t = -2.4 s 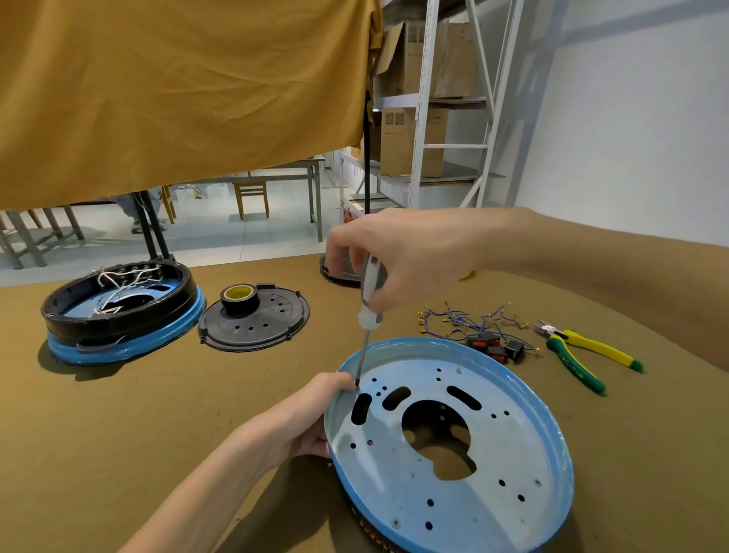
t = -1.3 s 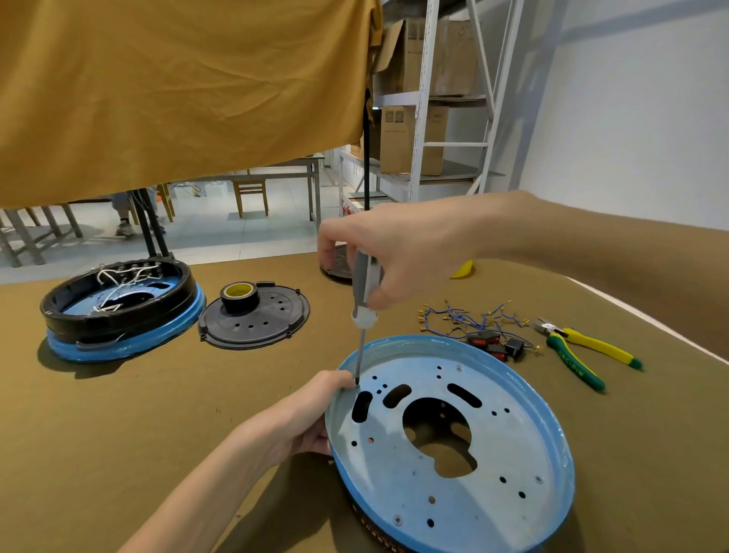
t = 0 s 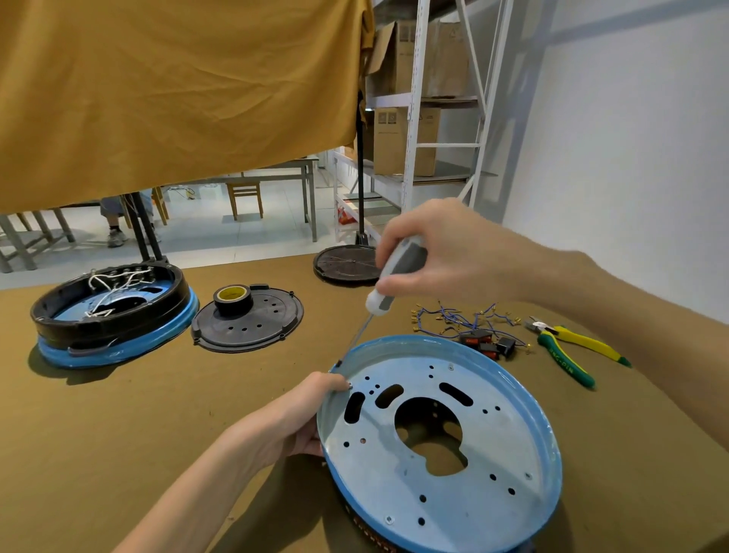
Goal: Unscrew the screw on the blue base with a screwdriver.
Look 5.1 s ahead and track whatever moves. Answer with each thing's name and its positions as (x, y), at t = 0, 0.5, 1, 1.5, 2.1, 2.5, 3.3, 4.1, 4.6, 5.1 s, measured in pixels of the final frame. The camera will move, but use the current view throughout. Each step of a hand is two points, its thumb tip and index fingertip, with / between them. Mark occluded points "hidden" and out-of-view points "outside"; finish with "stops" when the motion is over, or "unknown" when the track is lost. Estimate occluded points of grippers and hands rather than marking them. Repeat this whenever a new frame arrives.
grey and white screwdriver: (382, 296) (489, 352) hidden hidden hidden hidden hidden hidden hidden hidden
round blue base with holes and black underside: (439, 442) (435, 445) (433, 448) (429, 451) (428, 450) (430, 451) (421, 430) (438, 439) (439, 440) (436, 449)
long silver screw: hidden hidden hidden hidden hidden hidden (413, 337) (367, 375) (354, 378) (358, 376)
left hand: (346, 383)/(360, 406) (354, 384)/(355, 401) (351, 360)/(368, 390) (336, 352)/(369, 386) (335, 353)/(361, 379) (337, 355)/(361, 389) (342, 378)/(350, 388) (351, 365)/(366, 385) (335, 359)/(354, 396) (330, 399)/(333, 399)
right hand: (373, 283)/(382, 275) (480, 364)/(496, 356) (470, 308)/(463, 310) (344, 392)/(356, 395) (342, 380)/(342, 387) (349, 369)/(337, 377) (413, 343)/(415, 338) (361, 355)/(356, 357) (358, 354)/(351, 355) (366, 354)/(357, 358)

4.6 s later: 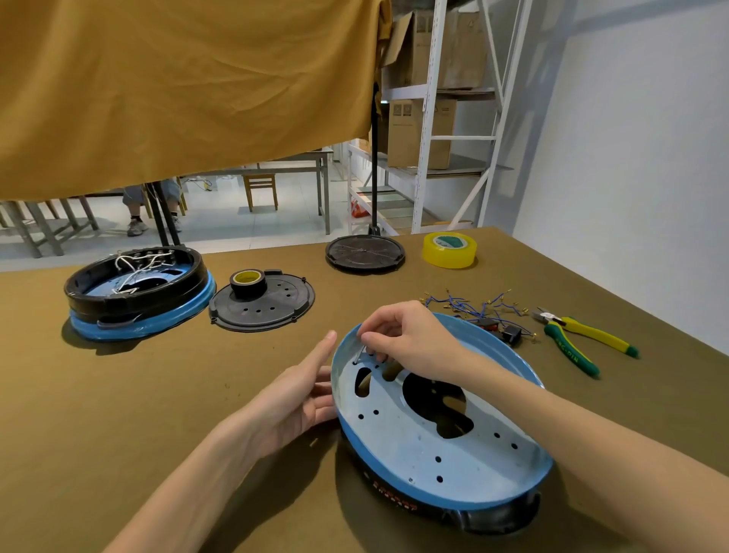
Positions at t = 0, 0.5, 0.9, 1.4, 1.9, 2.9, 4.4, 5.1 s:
grey and white screwdriver: hidden hidden hidden hidden hidden (478, 362) (366, 320) (355, 332)
round blue base with holes and black underside: (440, 415) (436, 424) (436, 424) (436, 424) (428, 421) (370, 386) (386, 382) (386, 382)
long silver screw: (360, 352) (365, 350) (345, 341) (404, 301) hidden hidden (512, 351) (512, 351)
small metal spacer: hidden hidden (335, 330) hidden hidden hidden (512, 360) (512, 360)
left hand: (344, 337)/(360, 373) (338, 376)/(341, 376) (334, 326)/(337, 327) (354, 351)/(362, 336) (346, 363)/(363, 354) (293, 347)/(310, 340) (349, 408)/(363, 420) (350, 407)/(366, 418)
right hand: (366, 334)/(359, 334) (373, 335)/(365, 337) (354, 337)/(352, 336) (405, 316)/(407, 309) (517, 364)/(512, 361) (465, 367)/(469, 354) (359, 268)/(342, 302) (341, 295)/(324, 313)

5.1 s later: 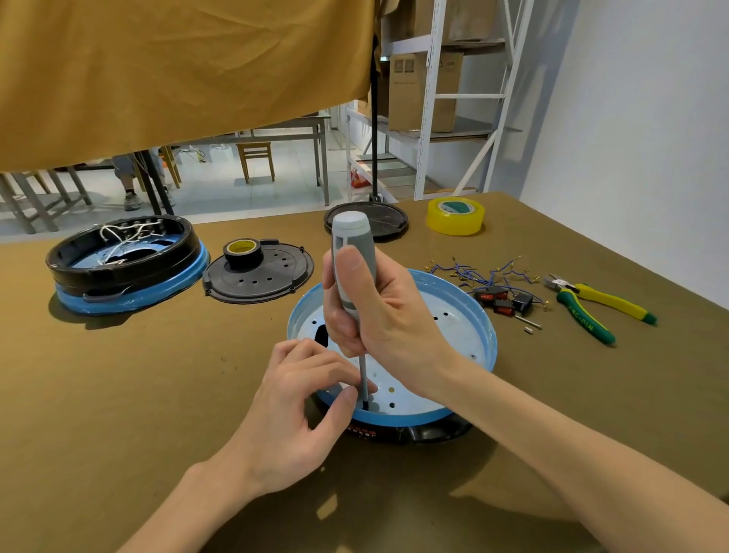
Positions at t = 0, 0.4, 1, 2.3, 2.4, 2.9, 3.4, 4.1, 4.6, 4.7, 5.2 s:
grey and white screwdriver: (358, 299) (362, 301) (350, 305) (357, 302) (354, 302) (393, 267) (408, 272) (477, 257) (482, 265) (484, 264) (491, 271)
left hand: (353, 381)/(370, 392) (368, 367)/(387, 363) (372, 370)/(386, 366) (377, 378)/(384, 361) (372, 378)/(386, 360) (377, 412)/(376, 386) (375, 427)/(368, 413) (458, 340)/(474, 344) (455, 346)/(476, 351) (461, 348)/(476, 351) (443, 354)/(423, 334)
right hand: (341, 257)/(322, 278) (343, 252)/(325, 281) (328, 237)/(300, 250) (363, 240)/(317, 272) (360, 243)/(304, 272) (408, 208)/(355, 217) (424, 210)/(375, 224) (492, 195)/(456, 213) (494, 210)/(471, 216) (494, 210)/(476, 218) (495, 220)/(496, 214)

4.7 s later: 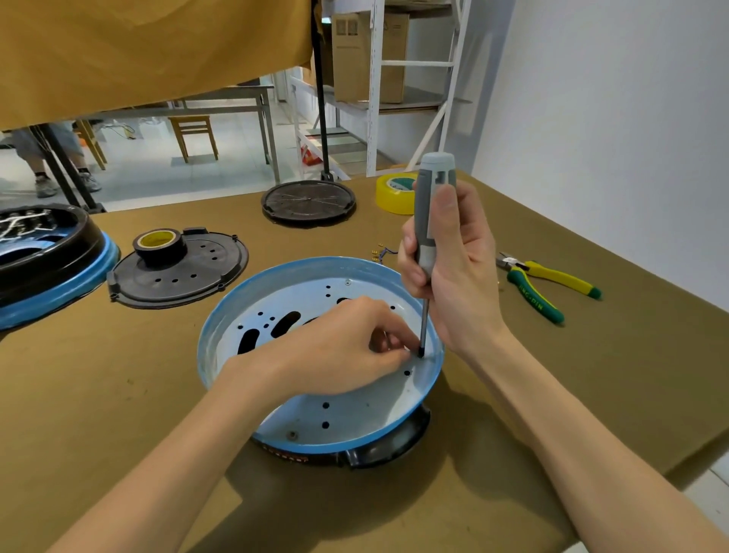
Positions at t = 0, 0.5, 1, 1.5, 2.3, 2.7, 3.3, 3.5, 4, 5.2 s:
grey and white screwdriver: (427, 253) (434, 262) (446, 260) (447, 264) (435, 269) (454, 269) (441, 264) (427, 257) (390, 262) (318, 246)
round blue base with holes and black underside: (320, 356) (322, 353) (321, 353) (322, 353) (321, 353) (321, 353) (322, 353) (322, 349) (321, 311) (325, 300)
left hand: (408, 346)/(425, 347) (389, 355)/(367, 332) (381, 339)/(353, 363) (376, 338)/(359, 357) (421, 335)/(436, 341) (434, 339)/(436, 343) (454, 364)/(430, 341) (438, 413)/(426, 329) (364, 406)/(371, 346) (296, 332)/(250, 330)
right hand: (435, 189)/(416, 198) (434, 202)/(436, 193) (438, 208)/(454, 188) (438, 210)/(454, 192) (433, 269)/(424, 230) (403, 225)/(449, 221) (408, 231)/(421, 201) (388, 212)/(406, 181) (350, 214)/(386, 195) (271, 179)/(317, 169)

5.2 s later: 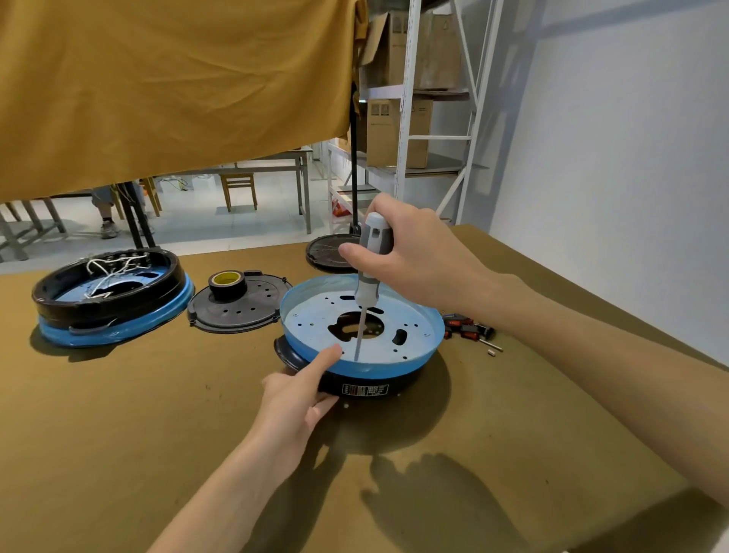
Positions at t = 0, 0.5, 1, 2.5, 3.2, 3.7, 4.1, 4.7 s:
grey and white screwdriver: (367, 287) (355, 292) (336, 315) (339, 298) (346, 309) (348, 308) (336, 313) (333, 305)
round blue base with holes and black underside: (362, 331) (364, 332) (396, 365) (420, 400) stops
left hand: (343, 352)/(302, 352) (326, 350)/(294, 351) (331, 364)/(300, 366) (325, 350)/(321, 382) (322, 354)/(319, 383) (319, 352)/(315, 377) (319, 351)/(317, 376) (318, 349)/(311, 379)
right hand: (341, 243)/(369, 237) (331, 247)/(358, 240) (310, 286)/(325, 256) (325, 279)/(326, 253) (336, 291)/(328, 266) (325, 289)/(341, 264) (308, 293)/(327, 264) (315, 285)/(314, 263)

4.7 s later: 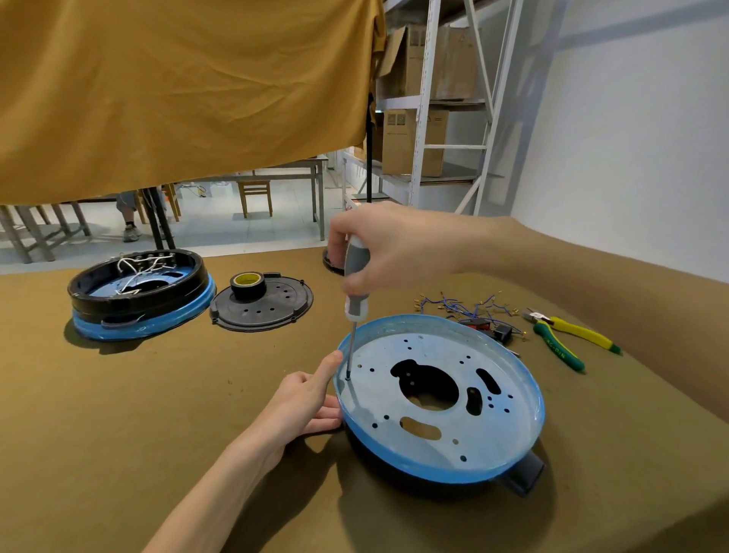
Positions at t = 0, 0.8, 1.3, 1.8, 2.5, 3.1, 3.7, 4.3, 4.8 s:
right hand: (339, 283)/(339, 262) (336, 290)/(331, 257) (326, 286)/(330, 259) (312, 261)/(358, 257) (311, 273)/(339, 258) (358, 291)/(344, 269) (312, 271)/(346, 259) (338, 294)/(320, 272) (326, 285)/(329, 266)

